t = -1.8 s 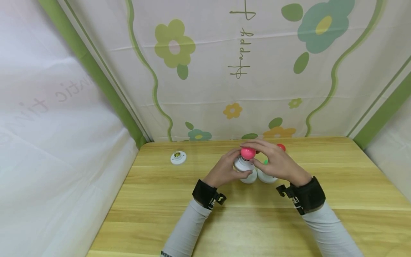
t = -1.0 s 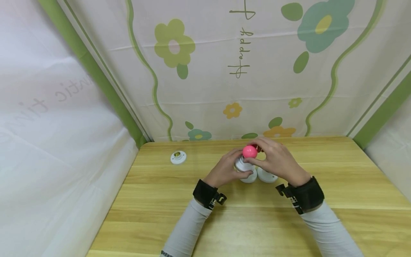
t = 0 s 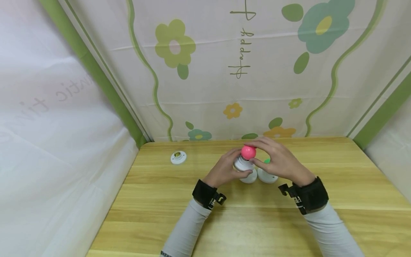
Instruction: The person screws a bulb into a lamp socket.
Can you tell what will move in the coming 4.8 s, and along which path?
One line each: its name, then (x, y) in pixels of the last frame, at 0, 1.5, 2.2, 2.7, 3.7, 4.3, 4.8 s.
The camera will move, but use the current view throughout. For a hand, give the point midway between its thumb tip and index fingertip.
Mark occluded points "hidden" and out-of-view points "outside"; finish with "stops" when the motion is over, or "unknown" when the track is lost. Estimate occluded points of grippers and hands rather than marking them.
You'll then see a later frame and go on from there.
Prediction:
white lamp socket: (243, 164) (245, 165) (244, 166) (244, 166) (244, 165) (244, 163) (237, 159)

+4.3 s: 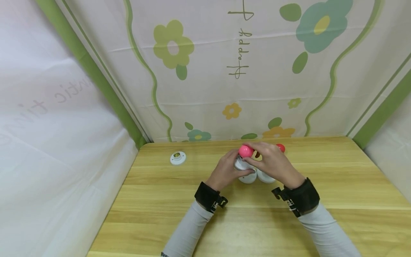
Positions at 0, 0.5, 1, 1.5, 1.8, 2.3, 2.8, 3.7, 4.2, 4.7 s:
pink light bulb: (246, 151) (244, 151) (242, 151) (241, 152) (240, 153) (232, 154) (225, 159) (225, 167) stops
white lamp socket: (243, 163) (236, 159) (236, 161) (238, 162) (237, 162) (232, 165) (227, 168) (227, 175) stops
left hand: (252, 161) (245, 157) (244, 155) (244, 154) (243, 154) (235, 156) (228, 161) (228, 169) (228, 168) (228, 164)
right hand: (245, 153) (243, 151) (243, 153) (243, 153) (242, 154) (246, 156) (250, 156) (252, 159) (251, 160) (259, 154)

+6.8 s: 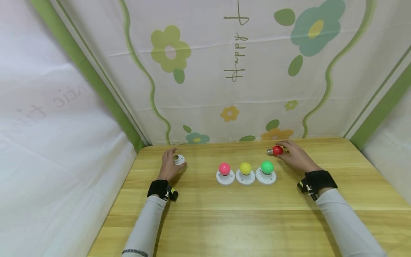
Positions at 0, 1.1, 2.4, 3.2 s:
white lamp socket: (179, 159) (178, 161) (189, 156) (200, 155)
left hand: (180, 157) (176, 159) (190, 155) (202, 153)
right hand: (279, 151) (279, 152) (276, 147) (270, 146)

